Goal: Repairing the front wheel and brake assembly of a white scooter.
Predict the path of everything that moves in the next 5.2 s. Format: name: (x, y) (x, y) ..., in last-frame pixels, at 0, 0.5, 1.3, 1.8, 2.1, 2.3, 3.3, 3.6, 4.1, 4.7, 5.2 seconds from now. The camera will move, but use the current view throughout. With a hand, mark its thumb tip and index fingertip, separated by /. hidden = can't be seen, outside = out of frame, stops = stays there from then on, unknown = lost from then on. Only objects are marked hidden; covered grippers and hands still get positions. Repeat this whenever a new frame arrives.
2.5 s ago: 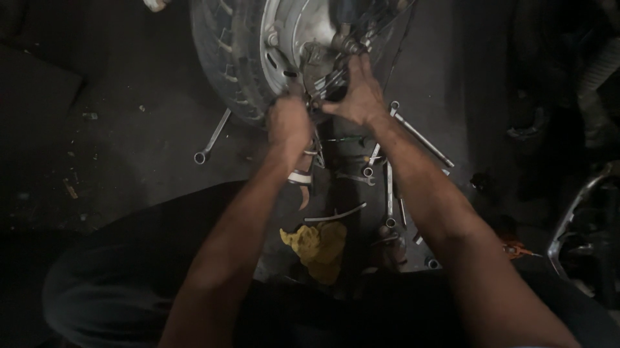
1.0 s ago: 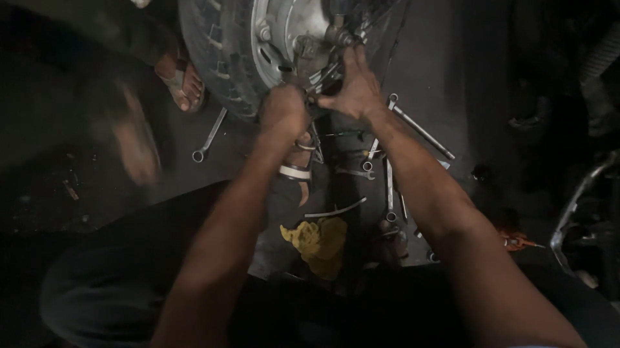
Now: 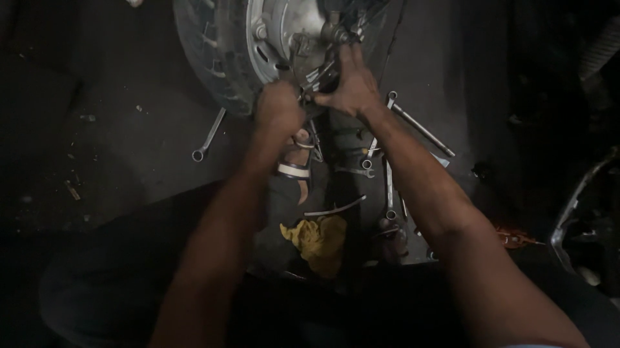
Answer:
left hand: (295, 106)/(292, 101) (293, 99)/(292, 90) (294, 100)/(293, 93) (290, 97)/(292, 91) (289, 91)/(292, 84) (292, 100)/(292, 93) (291, 101)/(292, 92) (293, 97)/(293, 91) (297, 96)/(294, 85) (290, 96)/(292, 93) (217, 151)/(207, 133)
right hand: (314, 101)/(345, 38) (317, 101)/(348, 40) (316, 101)/(345, 39) (316, 100)/(346, 39) (315, 99)/(345, 38) (315, 100)/(345, 38) (315, 99)/(346, 37) (316, 97)/(346, 38) (316, 97)/(345, 38) (312, 95)/(340, 35) (343, 92)/(355, 89)

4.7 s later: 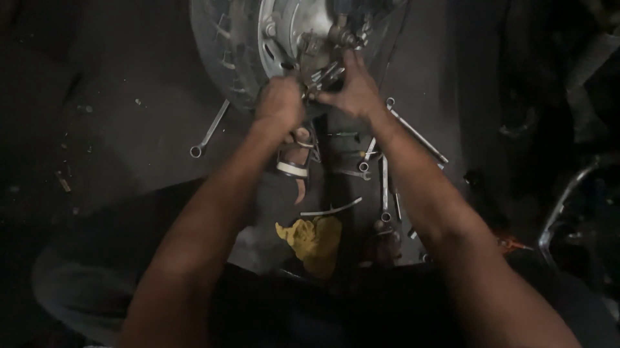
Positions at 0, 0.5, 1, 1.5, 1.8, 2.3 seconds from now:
red-handled pliers: (315, 147) (315, 147) (315, 147) (318, 158) (289, 170) (316, 192)
left hand: (294, 97)/(295, 95) (218, 146)/(209, 129) (255, 192)/(251, 181) (285, 226)/(285, 198) (264, 199)/(260, 158) (289, 217)/(295, 193)
right hand: (315, 98)/(345, 42) (344, 98)/(355, 96) (312, 189)/(310, 181) (322, 173)/(323, 163) (277, 189)/(286, 178) (319, 181)/(322, 173)

